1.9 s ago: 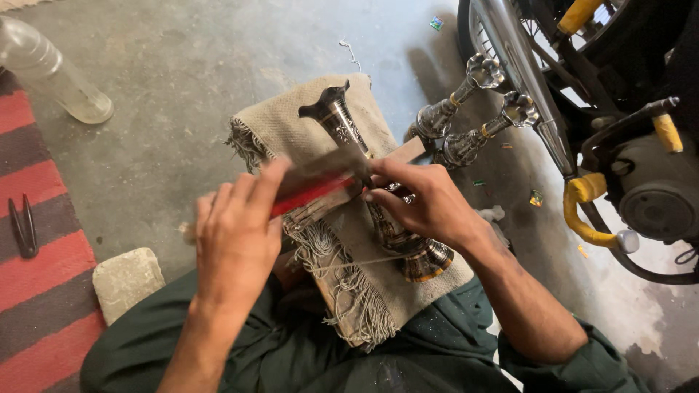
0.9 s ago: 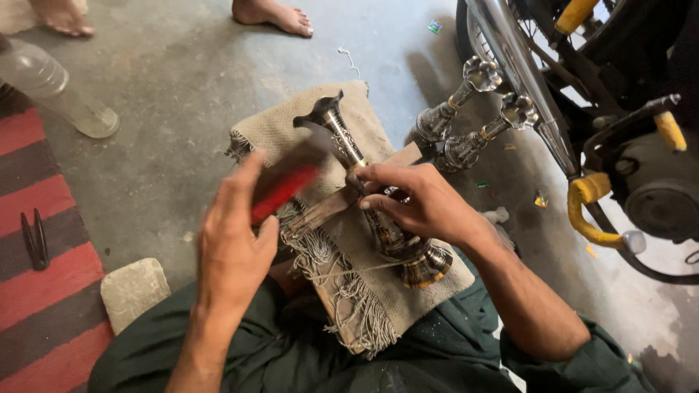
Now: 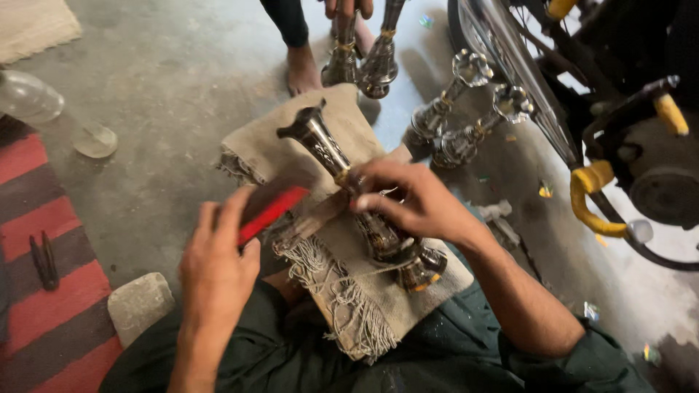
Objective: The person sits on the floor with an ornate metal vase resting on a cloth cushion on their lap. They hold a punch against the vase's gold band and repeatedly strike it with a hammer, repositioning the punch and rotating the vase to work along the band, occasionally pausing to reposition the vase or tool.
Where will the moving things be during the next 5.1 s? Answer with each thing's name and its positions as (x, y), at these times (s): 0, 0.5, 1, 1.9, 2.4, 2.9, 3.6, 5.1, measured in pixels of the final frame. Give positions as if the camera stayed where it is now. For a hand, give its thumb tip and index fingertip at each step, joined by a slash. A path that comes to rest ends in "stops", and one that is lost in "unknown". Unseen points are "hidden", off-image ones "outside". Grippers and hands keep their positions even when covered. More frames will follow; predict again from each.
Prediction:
wooden mallet with red stripe: (262, 214) (276, 204) (292, 186) (287, 180) (287, 180) (284, 178) (279, 164) (267, 249)
small metal punch with red tip: (354, 192) (368, 191) (367, 192) (363, 188) (360, 189) (361, 189) (360, 192) (355, 191)
left hand: (257, 239)/(245, 186) (271, 244)/(255, 190) (272, 214)/(283, 146) (271, 214)/(267, 140) (271, 211)/(263, 143) (272, 209)/(259, 143) (275, 216)/(275, 153) (295, 284)/(274, 259)
right hand: (359, 202)/(351, 178) (367, 210)/(370, 179) (365, 206)/(368, 176) (363, 208)/(361, 181) (361, 210)/(358, 181) (361, 209)/(356, 180) (362, 208)/(356, 183) (363, 214)/(351, 190)

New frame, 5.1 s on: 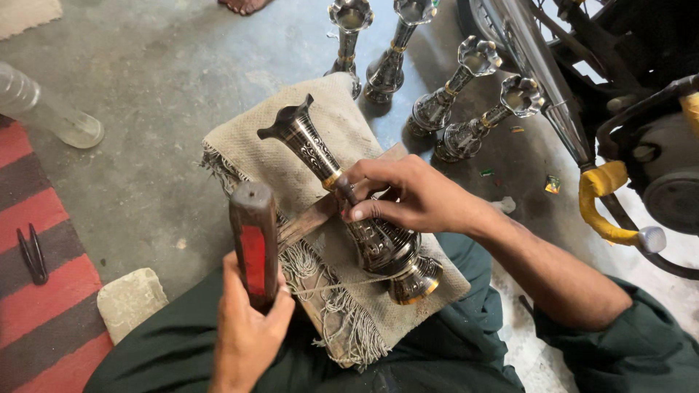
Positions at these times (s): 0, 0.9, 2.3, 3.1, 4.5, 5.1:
wooden mallet with red stripe: (256, 249) (257, 192) (266, 199) (232, 206) (220, 200) (268, 200)
left hand: (284, 286)/(262, 259) (258, 230)/(245, 160) (254, 224)/(233, 161) (244, 248)/(220, 203) (249, 246)/(214, 189) (250, 228)/(241, 157)

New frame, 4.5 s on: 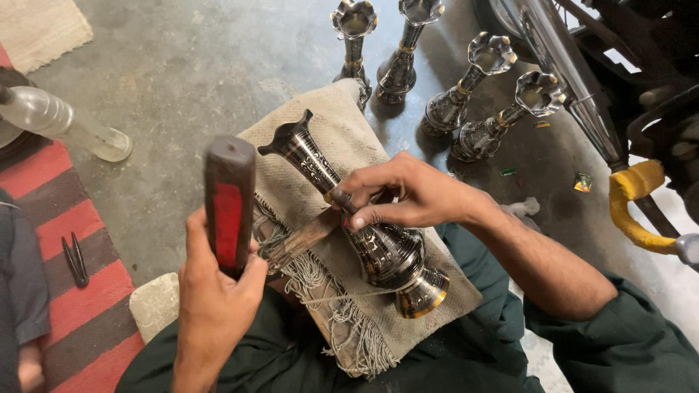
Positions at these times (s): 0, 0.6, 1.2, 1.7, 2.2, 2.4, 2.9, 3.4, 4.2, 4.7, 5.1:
wooden mallet with red stripe: (229, 213) (274, 213) (266, 209) (260, 228) (259, 252) (241, 315) (267, 240) (287, 218) stops
small metal punch with red tip: (344, 204) (347, 210) (344, 202) (343, 205) (340, 194) (356, 208) (353, 211) (355, 212) stops
left hand: (259, 256)/(224, 202) (258, 240)/(245, 173) (249, 245)/(248, 181) (272, 265)/(246, 214) (247, 286)/(230, 231) (305, 315)/(284, 285) (272, 280)/(251, 231) (277, 250)/(272, 177) (272, 237)/(256, 164) (269, 247)/(271, 179) (274, 249)/(271, 180)
right hand: (354, 228)/(344, 210) (356, 227)/(343, 210) (354, 221)/(340, 202) (351, 227)/(337, 199) (353, 210)/(332, 192) (368, 227)/(352, 213) (364, 235)/(345, 207) (364, 229)/(352, 207) (368, 229)/(351, 207) (366, 231)/(349, 210) (366, 233)/(352, 218)

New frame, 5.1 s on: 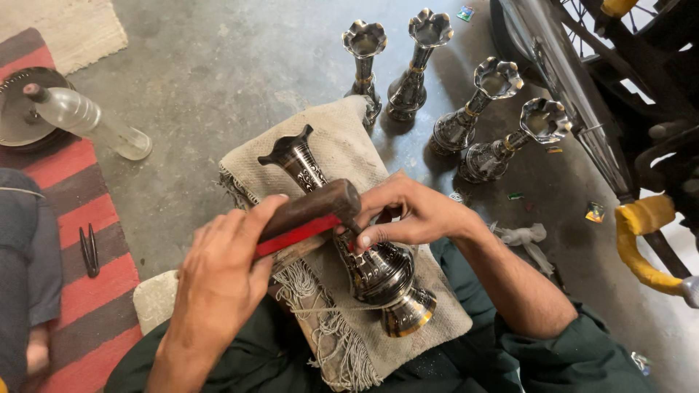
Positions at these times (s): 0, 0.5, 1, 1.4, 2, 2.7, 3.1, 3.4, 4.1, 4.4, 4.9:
wooden mallet with red stripe: (286, 224) (283, 226) (275, 231) (267, 223) (273, 230) (261, 225) (254, 230) (267, 233) (275, 225) (237, 217) (239, 227)
small metal punch with red tip: (354, 229) (352, 232) (348, 231) (348, 234) (351, 241) (347, 226) (346, 237) (349, 239) (346, 236) (343, 234) (354, 211)
left hand: (271, 256)/(271, 189) (268, 256)/(269, 191) (265, 257)/(255, 190) (261, 262)/(257, 190) (248, 255)/(264, 188) (244, 254)/(246, 195) (252, 258)/(236, 192) (240, 259)/(263, 187) (255, 250)/(268, 182) (253, 245)/(244, 168) (229, 269)/(222, 206)
right hand: (361, 247)/(349, 231) (361, 248)/(347, 233) (363, 252)/(344, 241) (362, 250)/(350, 241) (362, 251)/(339, 241) (358, 241)/(333, 230) (359, 251)/(345, 243) (360, 252)/(341, 244) (357, 248)/(336, 238) (357, 248)/(333, 236) (364, 222)/(364, 218)

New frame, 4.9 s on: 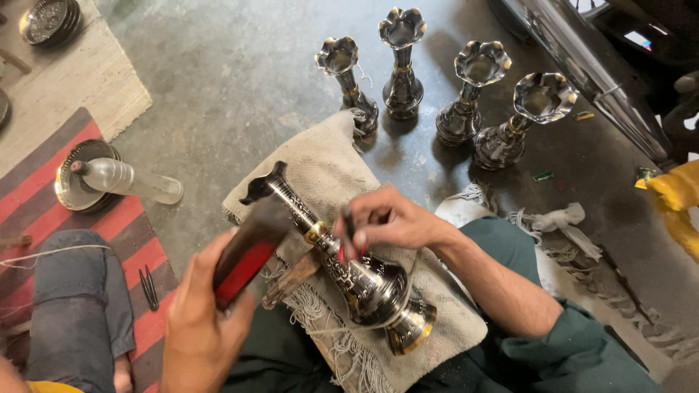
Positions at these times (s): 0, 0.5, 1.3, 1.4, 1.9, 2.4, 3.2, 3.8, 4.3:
wooden mallet with red stripe: (247, 260) (333, 370) (327, 377) (327, 377) (354, 373) (310, 311) (250, 264) (248, 278) (256, 317)
small metal punch with red tip: (347, 229) (465, 221) (560, 242) (542, 234) (378, 240) (366, 249) (355, 247) (386, 217) (365, 228)
left hand: (245, 299)/(226, 245) (334, 357)/(329, 334) (468, 319)/(464, 312) (474, 320)/(470, 311) (342, 348)/(330, 330) (333, 327)/(313, 286) (276, 275)/(244, 223) (288, 295)/(274, 270) (314, 321)/(287, 294)
right hand: (359, 239)/(359, 235) (465, 226)/(459, 211) (554, 246)/(555, 225) (535, 244)/(536, 220) (378, 259)/(370, 238) (374, 270)/(360, 236) (367, 267)/(356, 244) (385, 235)/(379, 220) (370, 251)/(365, 234)

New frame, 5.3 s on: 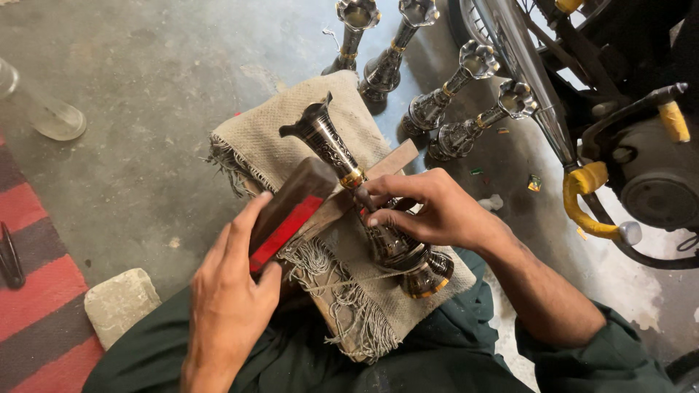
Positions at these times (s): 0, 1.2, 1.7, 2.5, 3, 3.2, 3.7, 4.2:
wooden mallet with red stripe: (286, 218) (285, 196) (261, 174) (296, 197) (237, 218) (252, 286) (272, 239) (297, 215)
small metal punch with red tip: (366, 204) (362, 199) (362, 194) (361, 199) (403, 159) (373, 198) (354, 204) (357, 203)
left hand: (275, 264)/(258, 193) (264, 211)/(285, 149) (273, 219)/(248, 154) (268, 224)/(283, 159) (252, 252)/(231, 218) (306, 269)/(277, 246) (280, 274)/(252, 223) (270, 258)/(267, 188)
right hand: (375, 221)/(364, 192) (373, 216)/(363, 190) (371, 213)/(358, 181) (367, 215)/(361, 190) (399, 173)/(384, 154) (383, 215)/(367, 193) (366, 229)/(346, 199) (364, 226)/(349, 202)

